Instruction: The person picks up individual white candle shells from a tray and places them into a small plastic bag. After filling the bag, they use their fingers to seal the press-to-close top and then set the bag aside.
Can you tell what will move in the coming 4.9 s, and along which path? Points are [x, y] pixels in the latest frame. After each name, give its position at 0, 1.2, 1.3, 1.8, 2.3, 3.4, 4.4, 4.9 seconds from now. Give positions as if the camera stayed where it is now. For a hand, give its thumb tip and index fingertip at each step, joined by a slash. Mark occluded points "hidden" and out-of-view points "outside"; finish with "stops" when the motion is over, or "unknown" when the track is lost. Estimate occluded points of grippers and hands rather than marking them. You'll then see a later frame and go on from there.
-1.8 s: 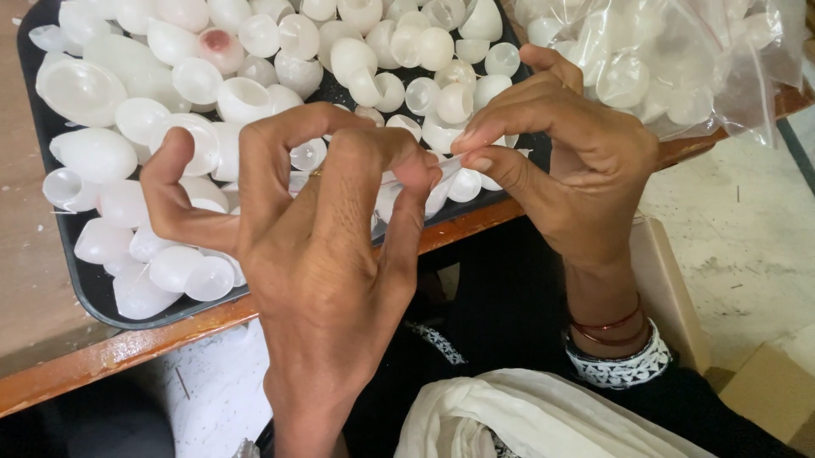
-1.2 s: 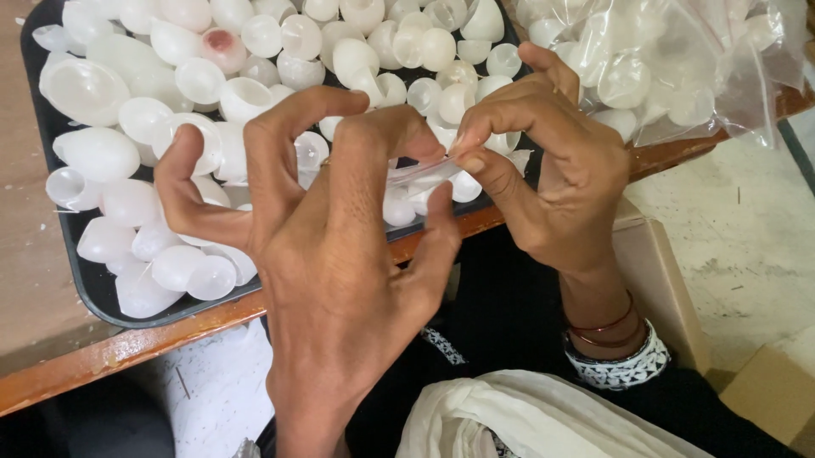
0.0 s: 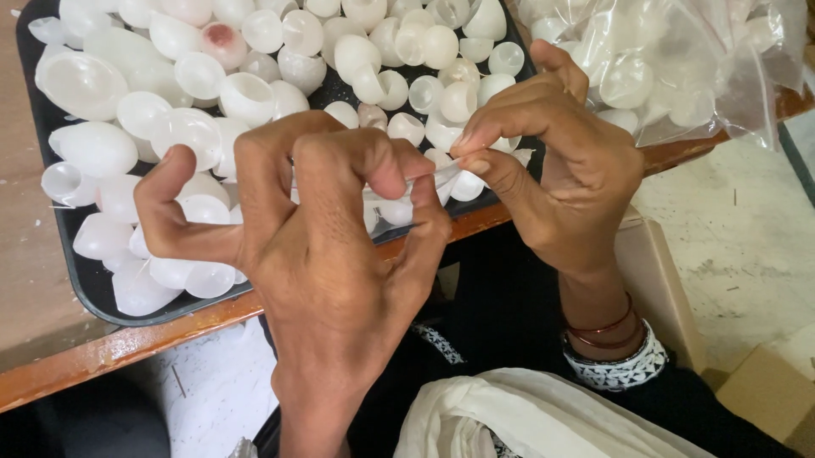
clear zip bag of shells: [407, 193] [385, 194] [384, 195] [381, 197] [389, 198] [381, 200] stops
left hand: [413, 184]/[386, 160] [382, 184]/[328, 140] [383, 185]/[326, 147] [352, 198]/[303, 145] [355, 191]/[311, 157] [356, 195]/[320, 147] [348, 194]/[296, 152] [341, 197]/[284, 184]
right hand: [458, 152]/[476, 139] [466, 143]/[482, 135] [467, 143]/[483, 135] [469, 137]/[484, 127] [402, 176]/[419, 153] [381, 184]/[394, 180] [388, 180]/[395, 176] [392, 176]/[399, 177]

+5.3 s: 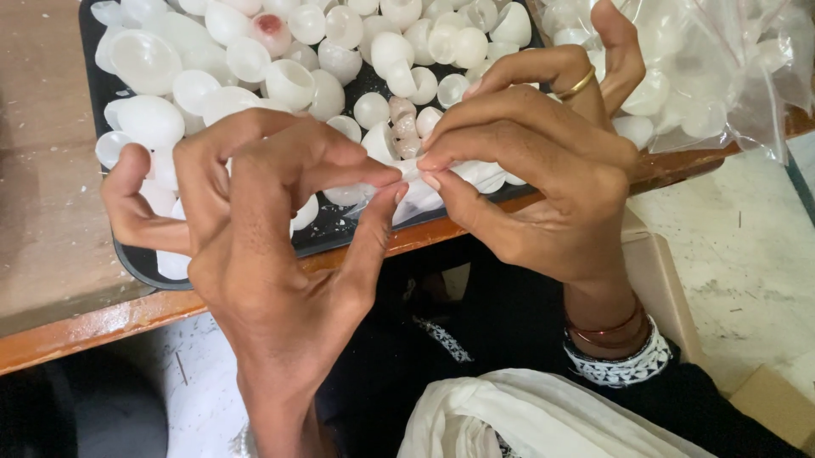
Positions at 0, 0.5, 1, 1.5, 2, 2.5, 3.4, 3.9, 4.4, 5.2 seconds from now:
clear zip bag of shells: [418, 188] [422, 194] [427, 186] [434, 176] [423, 163] [425, 124] [665, 33] [678, 55] stops
left hand: [392, 182]/[343, 164] [390, 175]/[347, 191] [371, 185]/[339, 216] [348, 175]/[291, 214] [363, 125]/[273, 136] [420, 196]/[402, 146] [412, 131]/[394, 95] [415, 133]/[400, 103] [391, 159]/[382, 143] [388, 164]/[385, 153]
right hand: [422, 165]/[430, 165] [420, 173]/[421, 164] [442, 163]/[458, 146] [546, 124]/[550, 112] [499, 154]/[509, 98] [513, 76]/[501, 64] [762, 3]/[738, 24] [600, 46]/outside [729, 213]/[705, 233] [596, 284]/[595, 276]

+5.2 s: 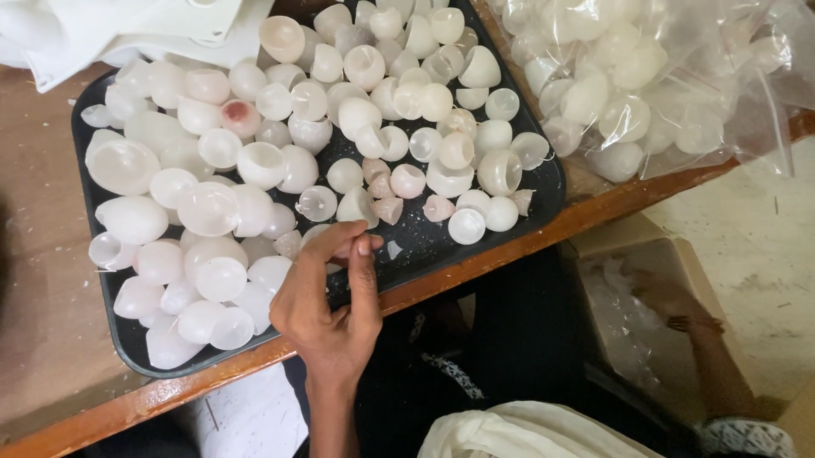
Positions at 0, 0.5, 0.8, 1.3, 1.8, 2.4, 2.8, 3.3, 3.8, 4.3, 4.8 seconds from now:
clear zip bag: hidden [644, 265] [454, 233] [421, 239] [437, 271] [457, 304] [432, 280] [428, 309] [422, 286] [366, 282] [374, 301]
left hand: [359, 235]/[355, 225] [416, 259]/[417, 226] [372, 258]/[381, 236] [358, 242]/[337, 222] [369, 278]/[352, 259] [419, 280]/[406, 258] [393, 260]/[390, 253] [378, 284]/[366, 269] [390, 345]/[421, 279] [362, 336]/[373, 318] [375, 362]/[388, 329]
right hand: [624, 289]/[623, 279] [652, 278]/[631, 280] [495, 233]/[460, 223] [523, 171]/[504, 166] [497, 172]/[502, 159] [454, 238]/[448, 225] [436, 283]/[435, 277] [460, 307]/[455, 296] [470, 307]/[461, 309] [418, 340]/[401, 306] [436, 347]/[404, 294]

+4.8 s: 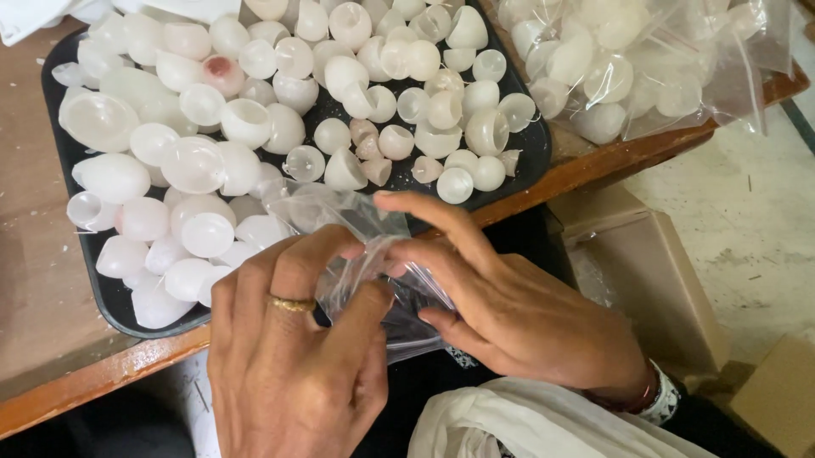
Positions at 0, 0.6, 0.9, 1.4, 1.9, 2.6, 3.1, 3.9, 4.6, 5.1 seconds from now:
clear zip bag: [363, 267] [372, 262] [361, 251] [398, 203] [395, 199] [393, 180] [383, 174] [395, 163] [401, 167] [377, 153]
round white candle shell: [488, 173] [488, 173] [488, 173] [489, 170] [480, 156] [508, 114] [448, 110] hidden hidden hidden
white candle shell: [461, 163] [461, 163] [461, 163] [457, 156] [449, 149] [370, 195] [370, 203] hidden hidden hidden
left hand: [365, 329]/[378, 294] [284, 284]/[304, 267] [289, 265]/[292, 200] [366, 217]/[351, 135] [367, 216]/[354, 136] [339, 194]/[334, 116] [343, 171]/[341, 92] [337, 162]/[340, 82] [366, 159]/[373, 77] [297, 155]/[302, 103]
right hand: [426, 315]/[394, 260] [546, 150]/[534, 120] [494, 189]/[483, 157] [467, 184]/[464, 150] [458, 161]/[450, 135] [492, 95]/[491, 60] [478, 132]/[477, 30] [444, 208]/[444, 166] [451, 178]/[439, 111] [466, 140]/[466, 118]

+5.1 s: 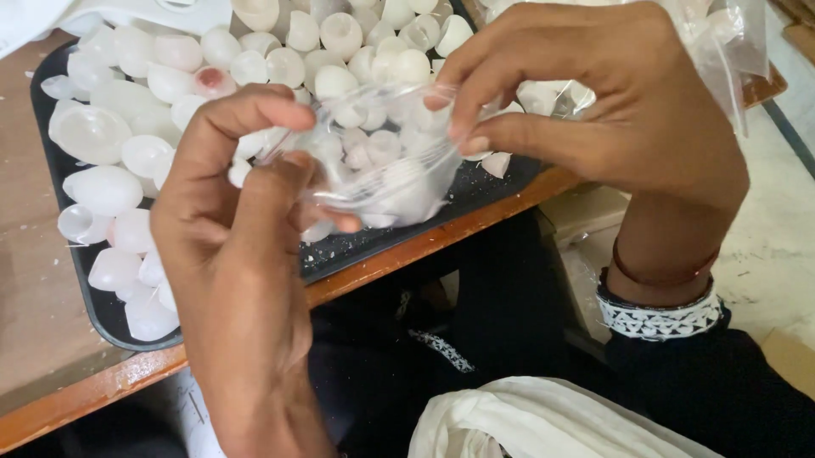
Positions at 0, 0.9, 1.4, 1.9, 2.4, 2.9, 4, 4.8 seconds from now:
clear zip bag: [376, 159] [361, 169] [378, 172] [370, 167] [367, 172] [375, 170] [434, 200] [418, 200]
pinkish white candle shell: hidden [435, 105] [377, 179] hidden hidden hidden hidden hidden
egg-shaped white candle shell: hidden hidden hidden hidden [471, 41] [375, 195] hidden hidden
left hand: [294, 162]/[298, 109] [293, 198]/[307, 125] [335, 198]/[345, 123] [318, 195]/[323, 126] [321, 193]/[324, 122] [330, 166]/[323, 123] [424, 207]/[421, 194] [435, 188]/[429, 172]
right hand: [465, 144]/[465, 122] [447, 115]/[436, 83] [463, 128]/[461, 76] [424, 116]/[413, 104] [502, 56]/[492, 37] [454, 144]/[446, 72] [473, 186]/[487, 157] [462, 171]/[470, 152]

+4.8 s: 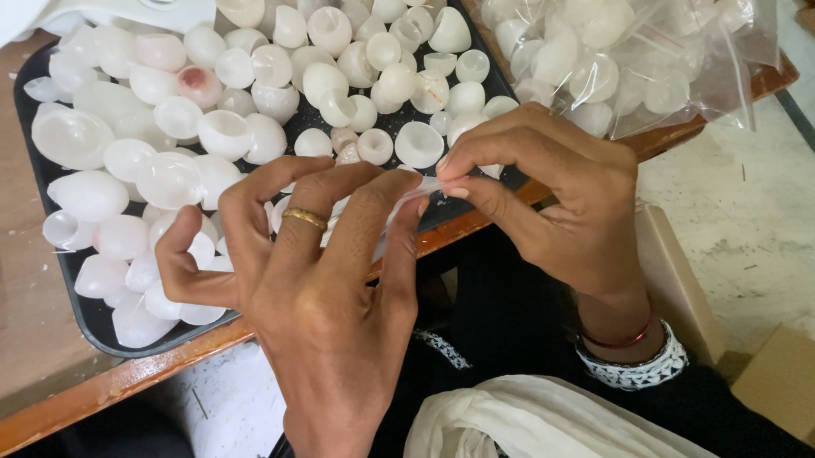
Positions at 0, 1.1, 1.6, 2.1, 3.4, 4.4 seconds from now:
clear zip bag: [401, 210] [394, 212] [385, 215] [375, 219] [385, 218] [378, 215]
left hand: [417, 198]/[410, 182] [421, 183]/[407, 181] [409, 199]/[400, 186] [397, 203]/[392, 198] [374, 221]/[363, 208] [368, 220]/[352, 217]
right hand: [447, 180]/[453, 161] [438, 177]/[450, 163] [445, 185]/[452, 177] [449, 184]/[456, 178] [413, 208]/[418, 184] [408, 202]/[412, 187]

